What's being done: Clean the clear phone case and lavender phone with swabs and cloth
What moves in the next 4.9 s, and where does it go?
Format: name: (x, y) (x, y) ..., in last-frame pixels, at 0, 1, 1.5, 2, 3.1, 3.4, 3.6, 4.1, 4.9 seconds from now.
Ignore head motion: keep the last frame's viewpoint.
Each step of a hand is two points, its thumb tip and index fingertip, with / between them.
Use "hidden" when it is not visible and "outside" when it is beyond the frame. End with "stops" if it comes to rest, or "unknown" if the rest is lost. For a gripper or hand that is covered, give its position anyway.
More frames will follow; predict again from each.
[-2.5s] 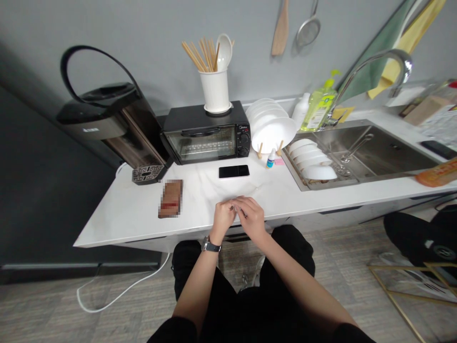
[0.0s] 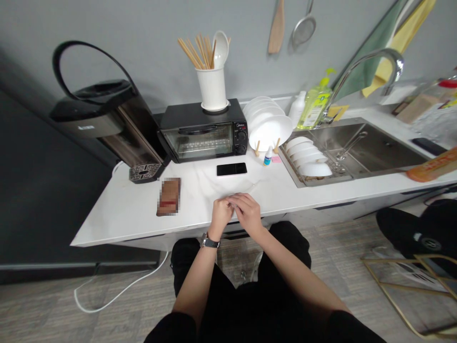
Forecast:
clear phone case: (236, 197) (238, 194) (238, 195) (244, 191) (245, 191) (240, 192) (236, 194) (236, 195) (245, 190)
small grey cleaning cloth: (235, 205) (249, 194) (243, 199) (262, 186) (264, 183) (253, 194) (235, 205) (235, 203) (259, 185)
left hand: (231, 202)/(234, 209) (237, 200)/(241, 196) (235, 200)/(239, 202) (238, 199)/(242, 195) (238, 199)/(242, 195) (238, 199)/(242, 196) (232, 202)/(235, 208) (231, 203)/(234, 209) (238, 200)/(242, 195)
right hand: (235, 202)/(225, 199) (249, 191)/(241, 188) (243, 196)/(234, 194) (258, 182)/(252, 180) (260, 179)/(255, 177) (250, 190)/(242, 187) (237, 203)/(227, 198) (237, 203)/(229, 199) (262, 185)/(254, 180)

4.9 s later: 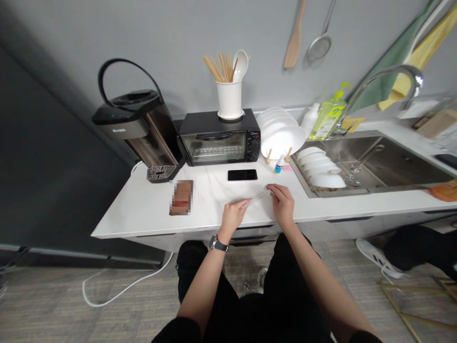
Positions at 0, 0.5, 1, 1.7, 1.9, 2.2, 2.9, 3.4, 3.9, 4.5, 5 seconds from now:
small grey cleaning cloth: (271, 191) (245, 208) (270, 195) hidden hidden hidden (275, 196) (270, 207) (273, 202) (261, 196) hidden
left hand: (248, 205)/(253, 201) (240, 208)/(248, 210) (248, 204)/(252, 201) (242, 205)/(247, 210) (248, 204)/(253, 201) (248, 204)/(253, 201) (248, 204)/(252, 201) (260, 197)/(258, 196) (260, 198)/(265, 194) (255, 195)/(258, 196) (255, 194)/(259, 192)
right hand: (274, 192)/(266, 187) (251, 211)/(240, 203) (271, 196)/(261, 188) (249, 212)/(242, 204) (267, 200)/(258, 191) (269, 197)/(260, 188) (278, 196)/(268, 187) (265, 207)/(262, 201) (276, 198)/(274, 189) (267, 197)/(254, 190) (273, 193)/(260, 185)

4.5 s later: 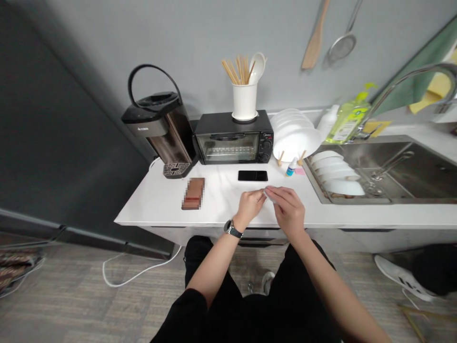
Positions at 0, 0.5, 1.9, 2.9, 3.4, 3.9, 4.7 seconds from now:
small grey cleaning cloth: (270, 196) hidden (261, 194) (259, 195) hidden hidden hidden

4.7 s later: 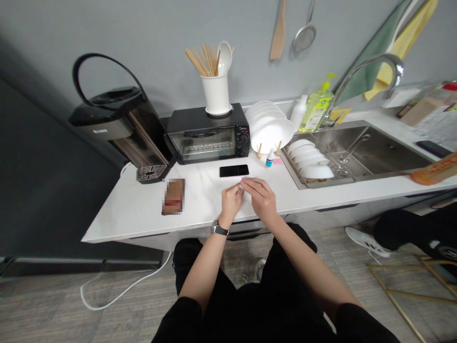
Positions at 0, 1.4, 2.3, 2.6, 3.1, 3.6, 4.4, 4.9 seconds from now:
clear phone case: (241, 186) (240, 186) (240, 187) (250, 184) (243, 187) (254, 182) (248, 195) (242, 197)
small grey cleaning cloth: hidden hidden (242, 191) (247, 188) (255, 184) (262, 180) (258, 197) (263, 196)
left hand: (244, 186)/(246, 192) (244, 188)/(247, 193) (245, 187)/(246, 195) (249, 187)/(253, 184) (246, 187)/(248, 194) (251, 184)/(252, 181) (251, 197)/(247, 188) (244, 190)/(237, 182)
right hand: (250, 190)/(240, 182) (244, 194)/(237, 185) (248, 192)/(239, 184) (260, 185)/(252, 177) (250, 191)/(240, 184) (269, 183)/(261, 172) (256, 193)/(256, 188) (261, 189)/(262, 186)

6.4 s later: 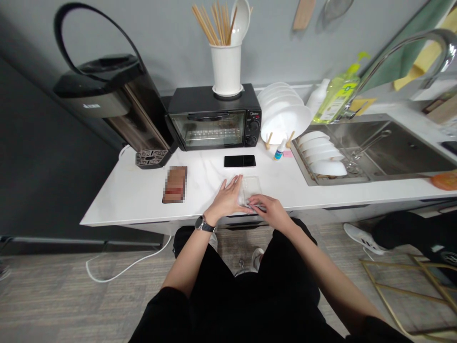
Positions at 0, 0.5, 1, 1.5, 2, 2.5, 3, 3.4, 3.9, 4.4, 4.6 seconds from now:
small grey cleaning cloth: (250, 203) (258, 182) (249, 189) (261, 199) (249, 180) (246, 198) (264, 193) (249, 180) (249, 202) (264, 190) (259, 181)
right hand: (253, 207)/(248, 203) (257, 182)/(252, 176) (249, 191)/(244, 184) (263, 203)/(260, 196) (250, 181)/(246, 175) (248, 201)/(245, 195) (263, 193)/(260, 188) (248, 180)/(246, 174) (251, 206)/(248, 200) (264, 190)/(261, 185) (257, 181)/(255, 176)

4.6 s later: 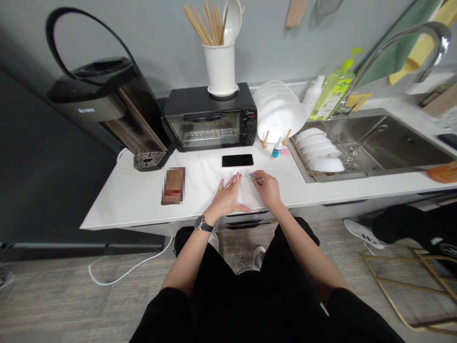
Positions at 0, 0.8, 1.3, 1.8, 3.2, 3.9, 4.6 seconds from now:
small grey cleaning cloth: (256, 180) (249, 205) (263, 188) (246, 183) (246, 185) (262, 203) (248, 184)
right hand: (255, 180)/(252, 175) (252, 209)/(249, 204) (263, 188)/(259, 183) (247, 183)/(243, 178) (244, 184)/(240, 179) (261, 206)/(257, 200) (248, 187)/(243, 181)

